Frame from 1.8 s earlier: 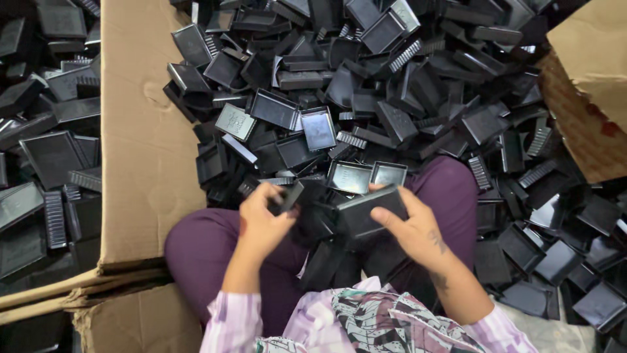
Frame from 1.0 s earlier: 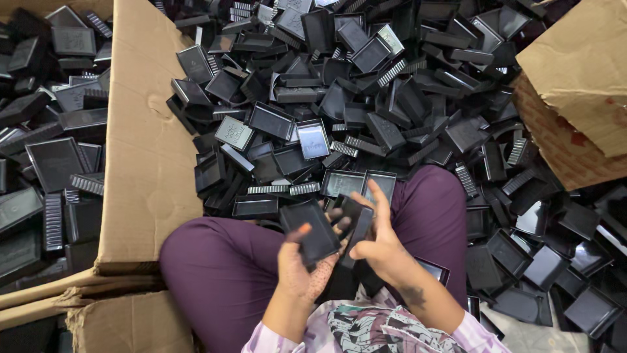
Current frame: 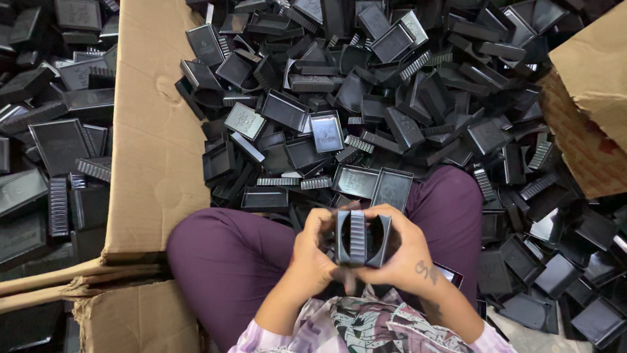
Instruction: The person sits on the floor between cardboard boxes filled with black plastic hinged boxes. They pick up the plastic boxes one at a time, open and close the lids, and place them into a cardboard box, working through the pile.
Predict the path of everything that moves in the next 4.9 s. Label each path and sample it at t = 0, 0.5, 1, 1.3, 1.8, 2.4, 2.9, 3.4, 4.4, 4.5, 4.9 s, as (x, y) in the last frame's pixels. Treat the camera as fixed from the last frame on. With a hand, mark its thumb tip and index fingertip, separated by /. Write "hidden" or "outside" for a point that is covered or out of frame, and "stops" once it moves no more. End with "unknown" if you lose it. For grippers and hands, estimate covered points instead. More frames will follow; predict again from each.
black plastic box with ribbed side: (355, 237) (345, 258) hidden hidden hidden hidden hidden hidden hidden hidden hidden
black plastic box with ribbed side: (380, 240) (380, 258) (465, 210) (417, 226) (383, 224) (342, 242) (333, 229) (91, 140) stops
black plastic box with ribbed side: hidden hidden hidden hidden hidden hidden hidden hidden (269, 186) (276, 191) (293, 204)
black plastic box half: hidden hidden hidden hidden hidden hidden hidden hidden (315, 180) (315, 174) (343, 166)
left hand: (362, 286)/(340, 220) (367, 288)/(348, 236) (64, 142)/outside (263, 159)/(213, 130) (319, 257)/(323, 218) (328, 234)/(321, 203) (358, 230)/(329, 199) (229, 190)/(214, 144) (190, 206)/(246, 159) (191, 207)/(254, 163) (219, 205)/(269, 167)
right hand: (353, 269)/(362, 216) (347, 293)/(360, 227) (461, 196)/(464, 172) (418, 226)/(404, 195) (382, 228)/(381, 193) (346, 245)/(340, 209) (369, 237)/(333, 198) (305, 263)/(300, 224) (308, 209)/(302, 175) (307, 201)/(301, 169) (339, 183)/(348, 138)

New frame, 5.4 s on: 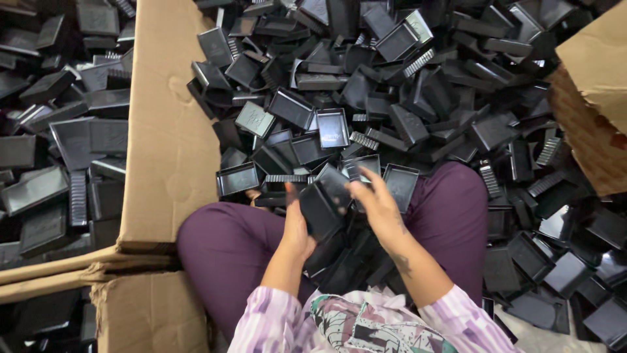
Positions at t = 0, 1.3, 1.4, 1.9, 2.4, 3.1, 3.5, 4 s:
black plastic box with ribbed side: (321, 209) (343, 214) (368, 253) (372, 275) hidden hidden hidden hidden
black plastic box half: (335, 186) (348, 209) hidden hidden hidden hidden hidden hidden
black plastic box with ribbed side: hidden hidden hidden hidden (392, 288) (378, 264) (319, 249) (327, 254)
black plastic box half: hidden hidden hidden hidden hidden (513, 236) (395, 216) (395, 216)
left hand: (288, 182)/(328, 184) (346, 250)/(343, 202) (361, 269)/(349, 244) (391, 312)/(384, 258) (207, 218)/(189, 193) (390, 297)/(361, 234) (332, 240)/(323, 223) (321, 245)/(330, 241)
right hand: (355, 185)/(354, 169) (356, 251)/(360, 198) (376, 245)/(372, 204) (383, 248)/(379, 238) (481, 337)/(517, 298) (474, 253)/(505, 248) (491, 229)/(511, 226) (401, 253)/(416, 212)

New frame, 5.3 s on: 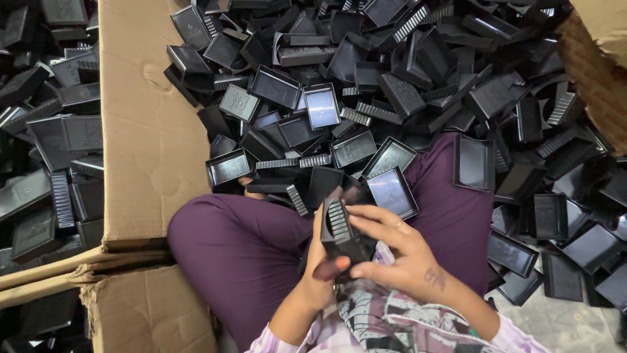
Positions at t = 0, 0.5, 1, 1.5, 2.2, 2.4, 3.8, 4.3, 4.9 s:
black plastic box with ribbed side: (340, 231) (340, 239) (391, 289) (156, 94) hidden hidden hidden hidden hidden
black plastic box with ribbed side: (473, 163) (473, 163) (473, 163) (470, 156) (417, 210) (403, 224) (349, 236) hidden hidden
black plastic box half: (392, 194) (392, 194) (392, 194) (392, 194) (382, 190) (377, 203) hidden hidden hidden
left hand: (339, 260)/(337, 195) (360, 268)/(344, 203) (375, 252)/(396, 253) (186, 134)/(166, 126) (383, 229)/(373, 188) (356, 232)/(376, 198) (365, 273)/(348, 210) (224, 176)/(190, 157) (385, 198)/(368, 182)
right hand: (355, 277)/(350, 223) (352, 275)/(347, 225) (390, 292)/(380, 272) (439, 170)/(474, 143) (445, 195)/(437, 177) (421, 191)/(411, 178) (349, 281)/(350, 221) (422, 159)/(424, 138) (455, 186)/(478, 167)

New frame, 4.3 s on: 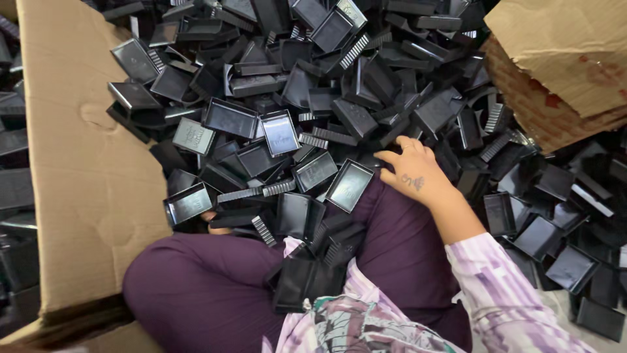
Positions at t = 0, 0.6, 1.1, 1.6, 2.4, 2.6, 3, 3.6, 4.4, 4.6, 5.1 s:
black plastic box with ribbed side: (349, 185) (354, 186) (328, 218) (337, 235) (334, 262) (302, 292) (96, 237) hidden hidden hidden hidden
black plastic box half: hidden (411, 198) (406, 185) (349, 231) hidden hidden hidden hidden hidden hidden hidden
black plastic box half: hidden hidden hidden hidden hidden hidden hidden (346, 158) (348, 158) (347, 167) (333, 230)
left hand: (183, 216)/(142, 200) (353, 213)/(335, 199) (346, 235)/(316, 193) (340, 246)/(326, 213) (346, 279)/(336, 234) (349, 306)/(331, 254) (170, 240)/(113, 237) (298, 224)/(280, 207) (303, 262)/(302, 227) (304, 252)/(303, 224) (325, 247)/(311, 208)
right hand: (383, 172)/(382, 153) (416, 196)/(433, 176) (381, 217)/(402, 168) (360, 233)/(345, 205) (349, 274)/(322, 237) (347, 232)/(309, 240) (326, 196)/(341, 177) (394, 199)/(425, 163) (354, 179)/(347, 141) (351, 200)/(343, 156) (344, 252)/(331, 204)

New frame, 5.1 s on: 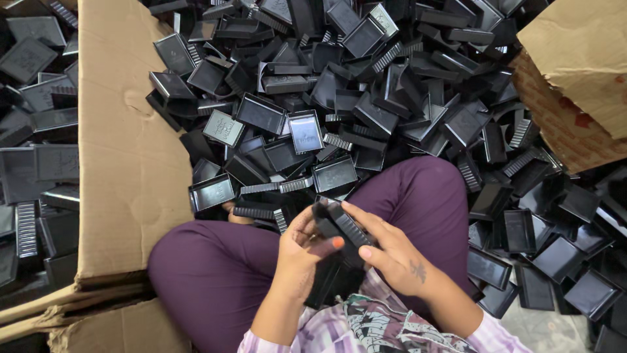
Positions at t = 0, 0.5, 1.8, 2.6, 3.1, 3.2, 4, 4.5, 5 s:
black plastic box with ribbed side: (338, 231) (375, 267) (329, 245) hidden hidden hidden hidden hidden hidden
black plastic box with ribbed side: hidden hidden hidden (294, 235) (302, 224) (305, 222) (335, 254) (320, 277) hidden
left hand: (341, 246)/(329, 207) (389, 289)/(367, 227) (358, 269)/(326, 205) (278, 226)/(273, 215) (295, 230)/(272, 199) (306, 235)/(282, 196) (339, 296)/(313, 214) (317, 289)/(297, 256) (172, 233)/(122, 204)
right hand: (360, 252)/(350, 204) (391, 260)/(363, 243) (355, 231)/(350, 233) (334, 246)/(321, 206) (327, 246)/(315, 213) (329, 249)/(318, 211) (349, 300)/(342, 240) (323, 307)/(312, 265) (338, 224)/(328, 195)

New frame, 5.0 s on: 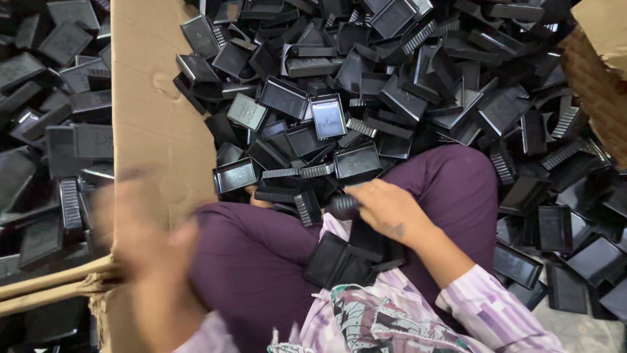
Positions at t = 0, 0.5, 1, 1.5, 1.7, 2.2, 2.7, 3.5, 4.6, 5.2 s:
black plastic box with ribbed side: (345, 206) (423, 182) (369, 196) (365, 213) (355, 210) (332, 238) hidden hidden hidden hidden
black plastic box half: hidden hidden (320, 180) (347, 206) (343, 208) hidden hidden hidden hidden hidden
black plastic box with ribbed side: hidden hidden hidden hidden hidden hidden (370, 242) (416, 200) (371, 250) (384, 249)
black plastic box half: hidden hidden hidden hidden hidden hidden (328, 259) (363, 268) (356, 244) hidden
left hand: (197, 213)/(151, 183) (296, 204)/(294, 188) (335, 178)/(316, 156) (354, 231)/(335, 176) (356, 242)/(337, 180) (324, 228)/(314, 217) (184, 209)/(126, 191) (363, 290)/(342, 248) (362, 238)/(349, 213) (380, 258)/(381, 221)
right hand: (358, 212)/(349, 182) (421, 206)/(437, 164) (384, 240)/(392, 188) (373, 254)/(374, 200) (370, 257)/(374, 206) (335, 266)/(332, 214) (382, 266)/(372, 234) (388, 217)/(417, 176) (372, 297)/(374, 216) (374, 293)/(387, 207)

